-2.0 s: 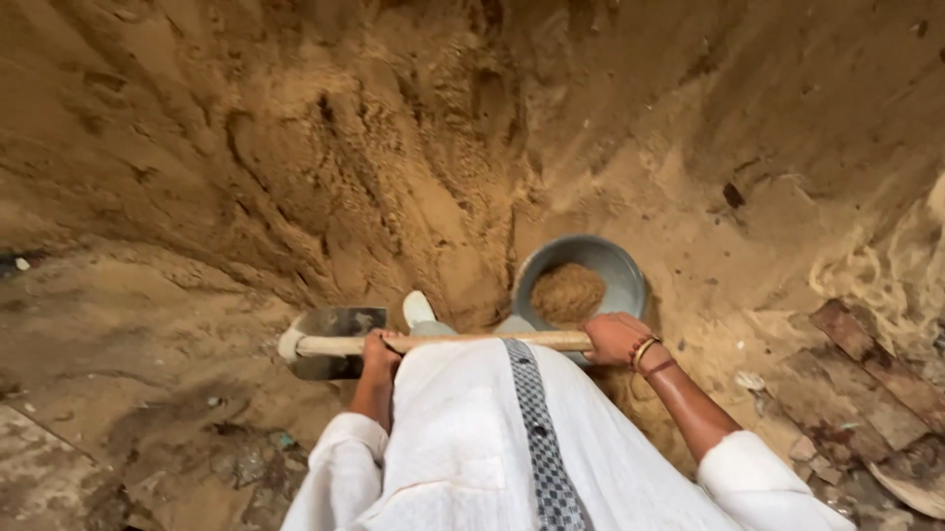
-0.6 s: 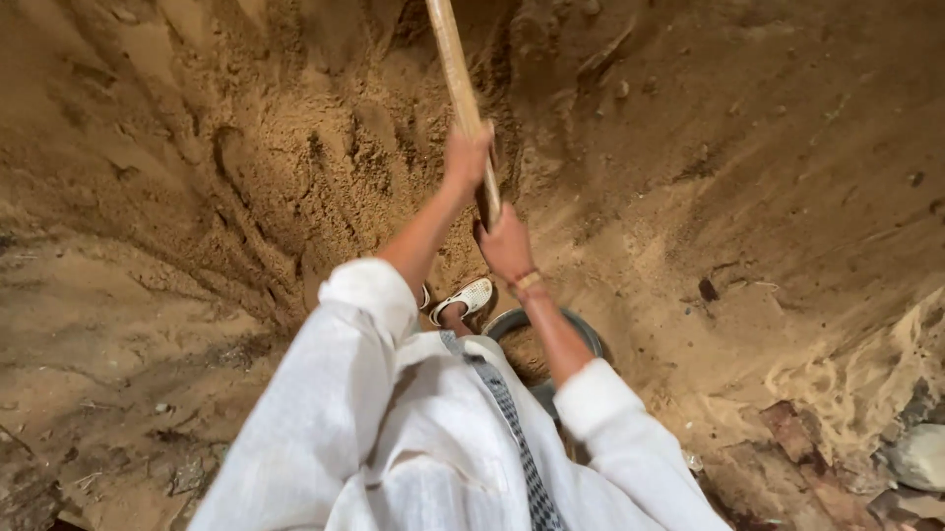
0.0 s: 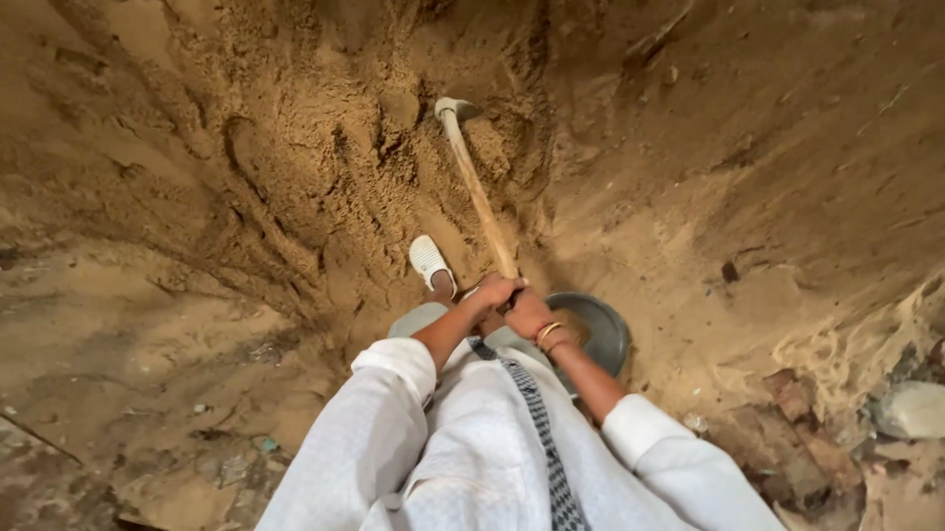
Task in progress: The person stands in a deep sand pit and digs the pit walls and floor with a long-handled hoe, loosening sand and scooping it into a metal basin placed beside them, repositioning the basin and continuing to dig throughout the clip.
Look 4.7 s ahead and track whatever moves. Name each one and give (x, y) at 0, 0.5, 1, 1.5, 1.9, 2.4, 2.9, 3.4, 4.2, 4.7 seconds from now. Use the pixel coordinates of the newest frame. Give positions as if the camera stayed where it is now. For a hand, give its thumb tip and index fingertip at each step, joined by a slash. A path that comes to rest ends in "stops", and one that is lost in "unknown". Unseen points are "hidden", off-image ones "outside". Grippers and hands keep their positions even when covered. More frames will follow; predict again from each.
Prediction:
long-handled hoe: (477, 192) (471, 198) (563, 288) (586, 376) (501, 334) (408, 342) (398, 307) (430, 176) outside outside
left hand: (526, 281)/(517, 296) (513, 286)/(508, 296) (577, 285)/(576, 291) (585, 358)/(571, 359) (487, 297)/(488, 304) (381, 300)/(380, 307) (378, 272)/(376, 277) (397, 150)/(394, 154) outside outside
right hand: (500, 305)/(504, 300) (494, 310)/(497, 311) (629, 455)/(630, 450) outside (606, 497)/(609, 472) (576, 410)/(573, 379) (565, 361)/(560, 343) (621, 250)/(610, 230) (664, 7)/outside outside

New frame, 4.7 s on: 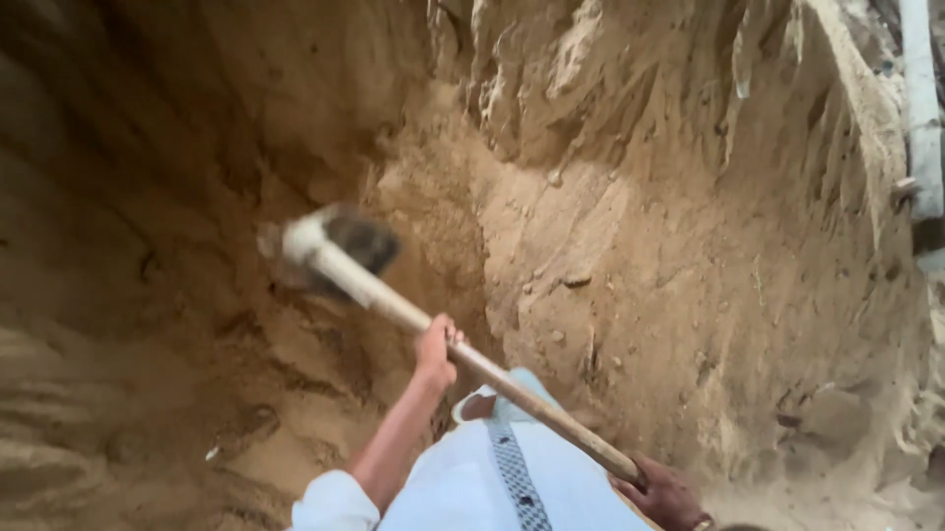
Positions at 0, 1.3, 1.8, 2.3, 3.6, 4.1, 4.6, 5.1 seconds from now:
long-handled hoe: (440, 341) outside outside (470, 33) (436, 222) (443, 194) outside (523, 13)
left hand: (450, 319)/(444, 330) (502, 74)/(476, 74) (494, 68)/(474, 76) (484, 114)/(456, 116) (455, 242)/(452, 249) (457, 224)/(455, 227) outside (535, 85)/(513, 79)
right hand: (615, 480)/(620, 457) (477, 131)/(482, 123) (469, 131)/(476, 132) (460, 171)/(474, 165) (431, 334)/(447, 332) (441, 336)/(459, 333) (531, 100)/(527, 111) (510, 153)/(517, 156)

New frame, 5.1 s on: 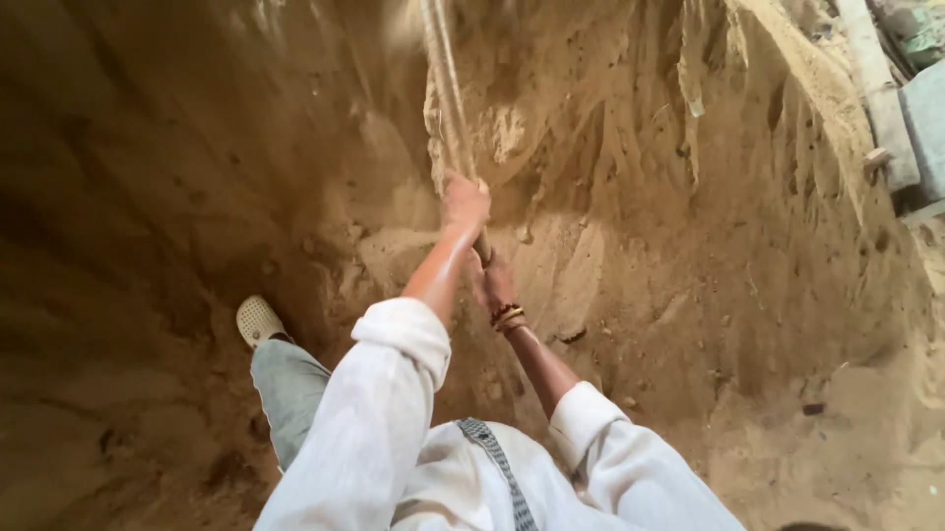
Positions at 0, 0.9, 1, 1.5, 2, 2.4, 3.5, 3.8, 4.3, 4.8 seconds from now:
long-handled hoe: (450, 103) (463, 168) (462, 173) (450, 223) (437, 298) (440, 305) (447, 114) (437, 188) (433, 231) (440, 271)
left hand: (482, 174)/(457, 170) (475, 240)/(458, 233) (477, 251)/(459, 243) (474, 294)/(449, 288) (474, 372)/(444, 364) (464, 318)/(458, 324) (436, 88)/(429, 66) (464, 278)/(450, 272) (458, 314)/(443, 312) (477, 347)/(453, 340)
right hand: (473, 254)/(482, 251) (464, 304)/(463, 320) (464, 317)/(462, 333) (456, 357)/(457, 366) (454, 432)/(462, 442) (460, 460)/(477, 452) (426, 178)/(430, 181) (442, 336)/(442, 344) (436, 376)/(440, 378) (463, 420)/(472, 409)

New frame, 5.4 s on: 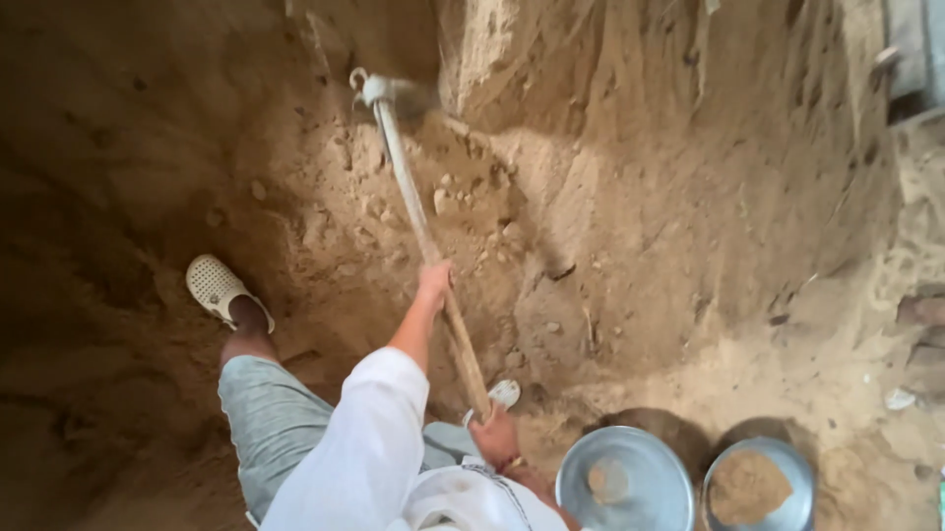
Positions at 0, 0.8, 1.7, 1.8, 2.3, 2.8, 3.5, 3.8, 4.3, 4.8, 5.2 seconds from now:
long-handled hoe: (424, 236) (343, 44) (285, 31) (290, 60) (319, 190) (360, 232) (354, 259) (368, 223) (533, 18) (499, 103) (492, 136)
left hand: (454, 261)/(453, 269) outside (359, 130)/(350, 144) (365, 158)/(355, 171) (394, 250)/(401, 264) (441, 294)/(419, 294) (387, 284)/(386, 290) (413, 272)/(408, 277) (576, 63)/(542, 30) (519, 210)/(494, 198) (508, 247)/(485, 243)
right hand: (473, 418)/(490, 396) (383, 226)/(391, 215) (367, 229)/(369, 227) (370, 251)/(371, 247) (398, 333)/(408, 329) (451, 381)/(456, 369) (430, 422)/(443, 400) (448, 416)/(468, 389) (501, 231)/(506, 228) (487, 269)/(486, 274) (478, 296)/(474, 305)

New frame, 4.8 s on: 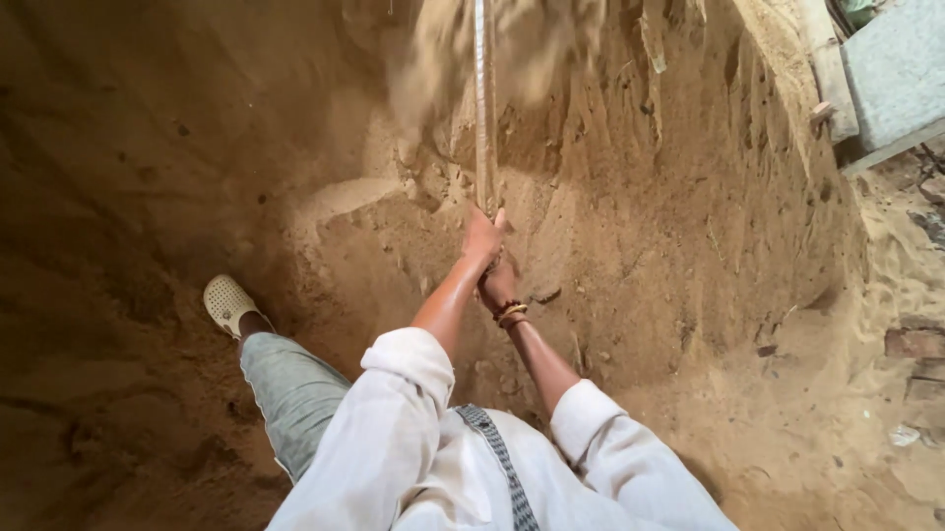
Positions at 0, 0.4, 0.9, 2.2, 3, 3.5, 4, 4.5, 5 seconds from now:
long-handled hoe: (486, 118) (481, 148) (468, 240) (483, 122) (487, 237) (494, 284) (499, 279) (502, 404) (502, 438)
left hand: (505, 210)/(484, 202) (496, 244)/(476, 244) (482, 338)/(468, 334) (515, 156)/(506, 155) (501, 328)/(498, 332) (525, 367)/(523, 373) (535, 364)/(530, 370) (525, 504)/(524, 511) outside
right hand: (477, 257)/(476, 264) (469, 290)/(466, 299) (458, 389)/(459, 393) (482, 288)/(491, 290) (477, 364)/(480, 370) (509, 420)/(511, 421) (510, 393)/(508, 386) outside/(503, 530) outside

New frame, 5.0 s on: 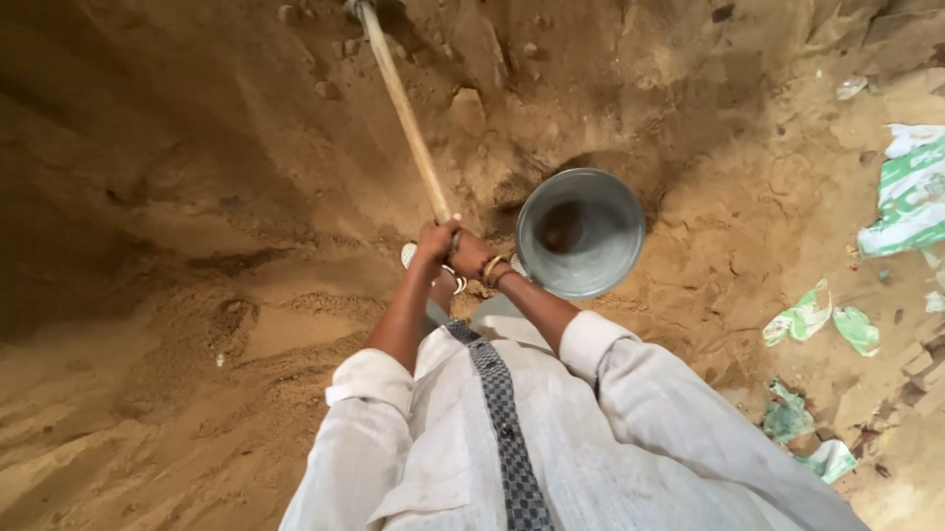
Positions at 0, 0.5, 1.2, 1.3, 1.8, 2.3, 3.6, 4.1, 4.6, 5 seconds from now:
long-handled hoe: (403, 115) (446, 152) (513, 221) (504, 229) (522, 242) (527, 232) (542, 247) (517, 243) (495, 238) (513, 234)
round metal basin: (580, 233) (580, 233) (580, 233) (580, 233) (580, 233) (580, 233) (646, 248) (747, 223) (715, 217) (715, 217)
left hand: (459, 218)/(459, 227) (510, 237)/(511, 249) (552, 276)/(554, 283) (550, 281)/(549, 288) (543, 284)/(526, 276) (528, 281)/(523, 280) (554, 290)/(543, 288) unknown
right hand: (444, 255)/(440, 252) (506, 270)/(507, 266) (572, 318)/(572, 313) (593, 312)/(594, 304) (699, 349)/(701, 356) (742, 338)/(740, 346) (684, 271)/(685, 271) (756, 257)/(753, 254) (706, 285)/(698, 281) (730, 288)/(727, 286)

